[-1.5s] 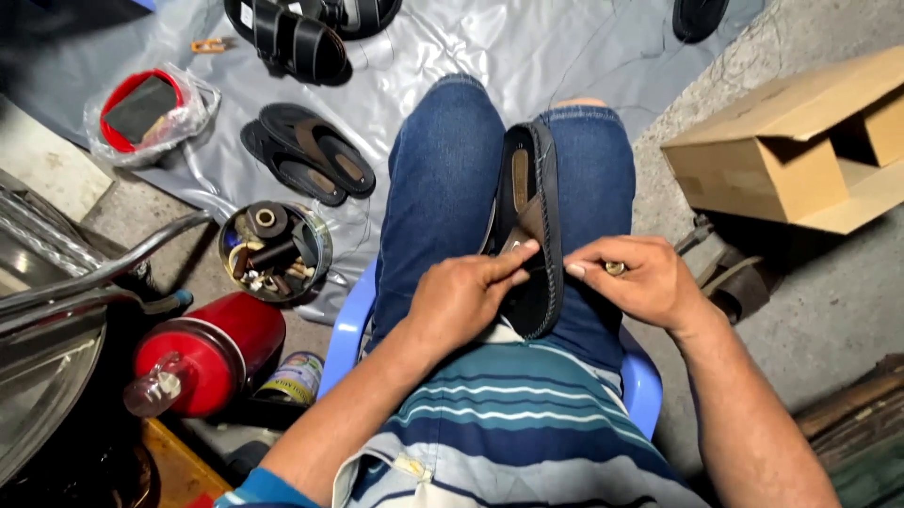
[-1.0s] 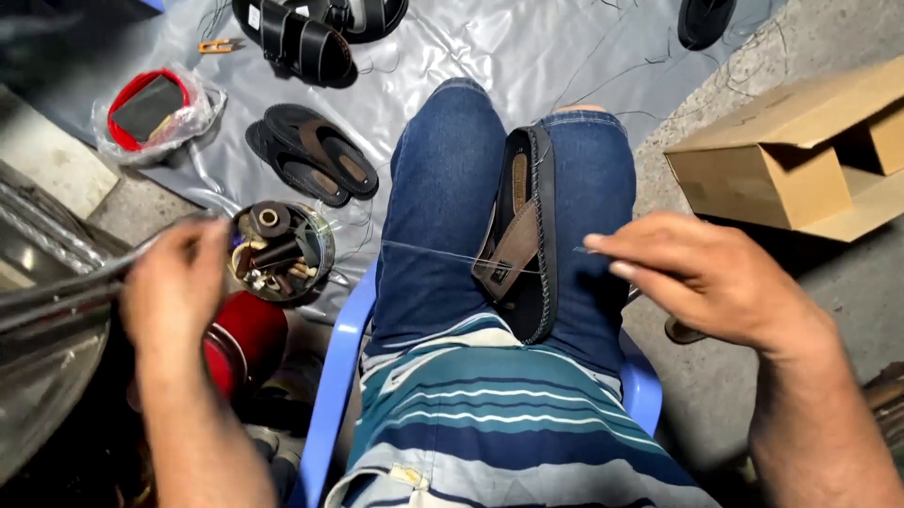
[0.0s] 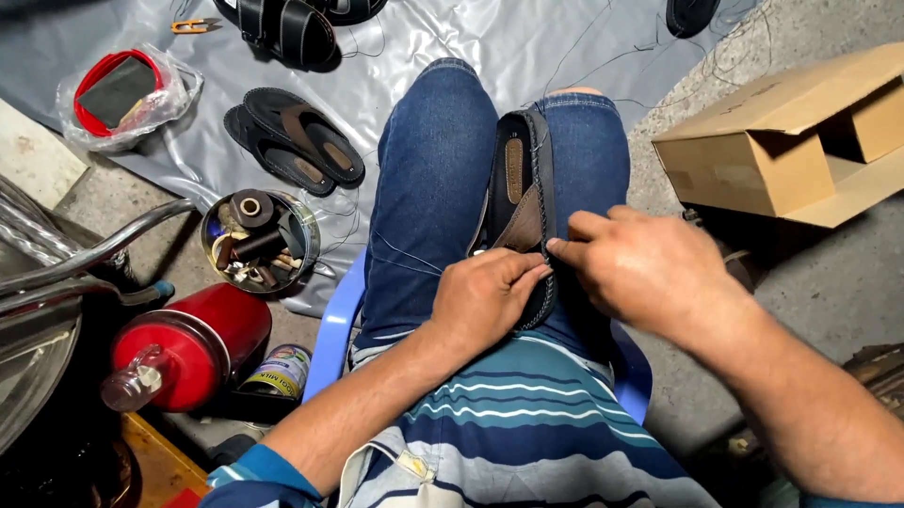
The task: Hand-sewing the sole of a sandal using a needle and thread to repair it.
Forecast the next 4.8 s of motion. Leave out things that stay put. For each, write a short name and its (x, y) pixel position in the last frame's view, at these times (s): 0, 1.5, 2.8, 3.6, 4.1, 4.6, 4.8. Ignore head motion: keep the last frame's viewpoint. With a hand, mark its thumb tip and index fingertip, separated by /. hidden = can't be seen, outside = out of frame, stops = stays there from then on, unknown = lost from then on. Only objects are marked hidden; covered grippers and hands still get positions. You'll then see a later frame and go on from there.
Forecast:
wooden-handled stitching awl: hidden (631, 259) (594, 261) hidden hidden hidden hidden
sewing thread: (407, 258) (579, 247) (546, 253) (526, 252) (514, 251) (409, 253) (406, 255)
left hand: (545, 272)/(542, 263) (527, 258)/(521, 250) (506, 339)/(528, 339) (462, 281)/(485, 271) (492, 268)/(483, 237) (542, 272)/(540, 265) (541, 270)/(541, 264)
right hand: (576, 271)/(559, 252) (656, 275)/(616, 234) (565, 258)/(557, 237) (593, 262)/(557, 232) (591, 262)/(546, 246) (570, 267)/(557, 253) (578, 269)/(555, 248)

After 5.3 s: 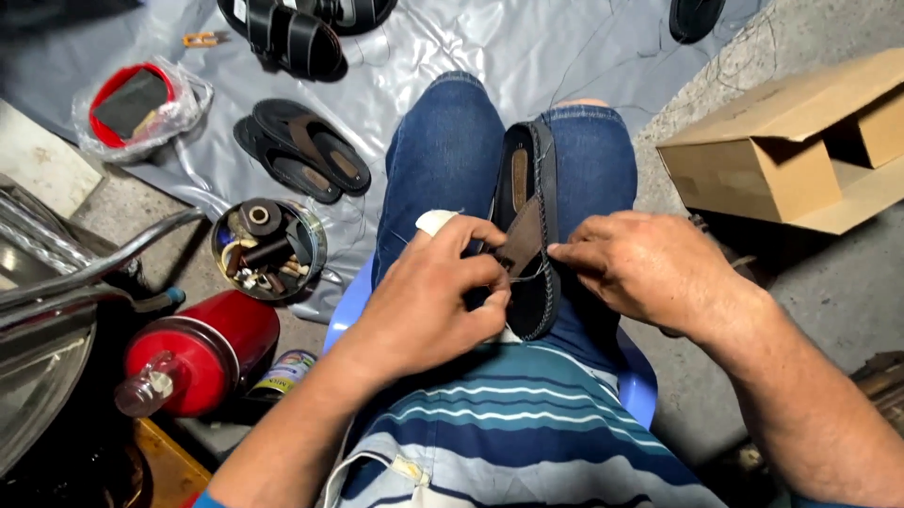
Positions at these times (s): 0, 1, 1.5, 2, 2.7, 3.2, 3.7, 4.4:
wooden-handled stitching awl: hidden hidden hidden (618, 262) (589, 247) (602, 239) (634, 250) (604, 256)
sewing thread: (525, 274) (408, 251) (411, 262) (567, 261) (520, 264) (552, 245) (562, 249) (552, 252)
left hand: (506, 290)/(506, 285) (547, 291)/(557, 284) (528, 258)/(512, 247) (515, 255)/(511, 248) (503, 253)/(501, 247) (513, 311)/(516, 310) (537, 290)/(524, 234) (533, 278)/(526, 234)
right hand: (578, 267)/(560, 258) (576, 262)/(561, 255) (573, 264)/(550, 244) (620, 279)/(589, 246) (559, 236)/(552, 237) (569, 238)/(566, 206) (598, 256)/(587, 250) (572, 251)/(565, 242)

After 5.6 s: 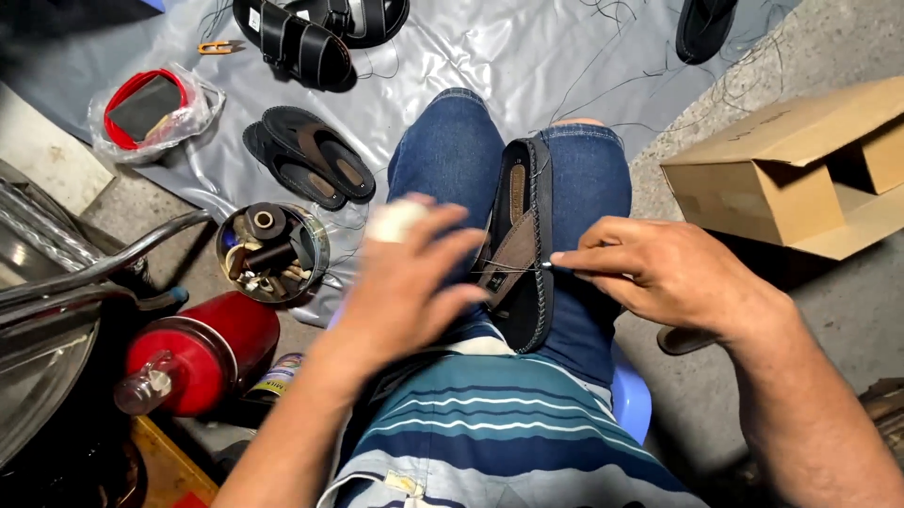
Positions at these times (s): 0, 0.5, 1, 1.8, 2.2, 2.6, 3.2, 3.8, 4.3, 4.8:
wooden-handled stitching awl: (582, 268) hidden hidden hidden hidden hidden hidden (632, 272) (591, 293) (822, 174)
sewing thread: (506, 268) (402, 283) (402, 283) (412, 272) (408, 275) (408, 278) (404, 278) (559, 269) (520, 289) (581, 239)
left hand: (473, 290)/(472, 237) (538, 300)/(523, 255) (551, 291)/(518, 257) (547, 292)/(539, 278) (525, 296)/(522, 292) (525, 277)/(538, 266) (524, 290)/(531, 260) (523, 308)/(503, 274) (509, 306)/(501, 270) (493, 272)/(500, 272)
right hand: (592, 276)/(551, 263) (583, 279)/(553, 258) (566, 268)/(558, 251) (561, 270)/(554, 265) (562, 272)/(554, 263) (565, 268)/(557, 264) (566, 281)/(550, 268) (579, 280)/(576, 278) (549, 289)/(535, 289) (836, 128)/(835, 115)

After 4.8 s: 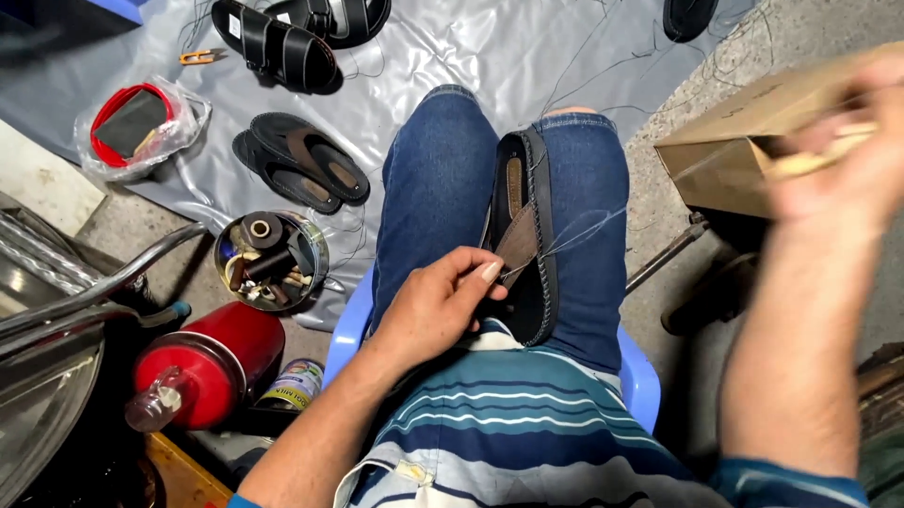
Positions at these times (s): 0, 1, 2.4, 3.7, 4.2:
wooden-handled stitching awl: (816, 152) (612, 264) (606, 265) (598, 255) (600, 258)
sewing thread: (579, 233) (550, 259) hidden hidden hidden
left hand: (494, 273)/(501, 271) (532, 295)/(517, 260) (517, 275)/(520, 275) (554, 279)/(555, 276) (528, 300)/(547, 271)
right hand: (828, 106)/(827, 93) (565, 256)/(559, 259) (594, 264)/(554, 247) (584, 251)/(578, 245) (586, 262)/(575, 244)

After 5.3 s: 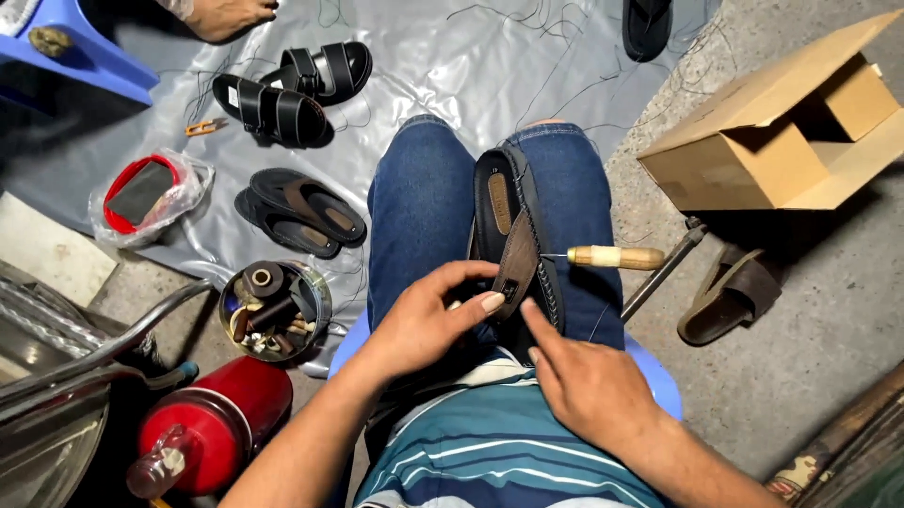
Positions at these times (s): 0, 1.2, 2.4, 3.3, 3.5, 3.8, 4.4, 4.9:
black flip-flop with brown strap: (516, 254) (519, 263) (507, 251) (512, 257) (510, 256) (514, 259) (504, 252) (496, 261)
wooden-handled stitching awl: (610, 257) (564, 266) (598, 252) (608, 252) (606, 271) (559, 307) (554, 296) (549, 287)
sewing thread: hidden hidden (539, 258) (550, 251) (543, 271) (531, 273) (543, 237) (521, 275)
left hand: (494, 299)/(498, 273) (480, 279)/(495, 266) (488, 246)/(490, 226) (510, 248)/(496, 228) (507, 270)/(501, 238) (523, 259)/(522, 244) (492, 248)/(494, 241) (473, 262)/(485, 249)
right hand: (536, 360)/(527, 302) (559, 277)/(555, 262) (630, 293)/(574, 254) (564, 256)/(561, 256) (560, 278)/(550, 285) (561, 304)/(531, 303) (618, 208)/(617, 213) (539, 277)/(525, 247)

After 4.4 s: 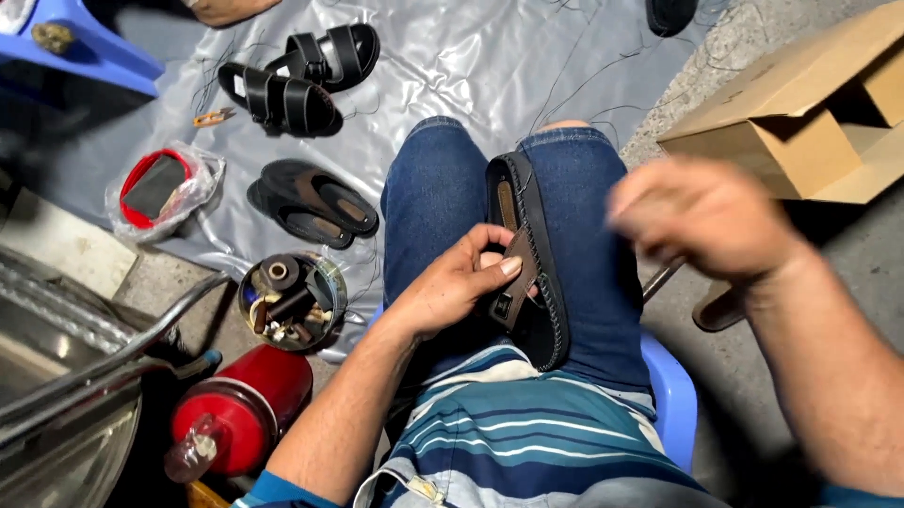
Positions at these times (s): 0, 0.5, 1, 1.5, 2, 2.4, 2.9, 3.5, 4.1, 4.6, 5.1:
black flip-flop with brown strap: (525, 261) (517, 270) (525, 275) (545, 285) (545, 285) (545, 285) (549, 278) (550, 274) (603, 227) (655, 82) outside
wooden-handled stitching awl: (577, 312) (572, 301) (595, 287) (625, 289) (629, 293) (639, 295) (647, 300) (645, 291) (688, 263) (731, 236) (720, 131)
sewing thread: (568, 254) (544, 291) (548, 279) (573, 297) (471, 275) (584, 297) (578, 293) (575, 283) hidden hidden hidden
left hand: (515, 262)/(515, 252) (495, 276)/(506, 260) (483, 297)/(504, 274) (417, 310)/(437, 325) (371, 243)/(376, 208) (453, 337)/(465, 358) (524, 306)/(536, 265) (523, 272)/(532, 252) (527, 292)/(614, 290) (216, 240)/(234, 218) (523, 133)/(533, 121)
right hand: (648, 227)/(646, 232) (563, 293)/(549, 262) (559, 272)/(559, 264) (586, 279)/(584, 276) (588, 281)/(578, 275) (593, 280)/(584, 277) (597, 288)/(588, 285) (599, 281)/(589, 276) (691, 278)/(676, 263) (685, 193)/(657, 209) (755, 47)/(725, 105)

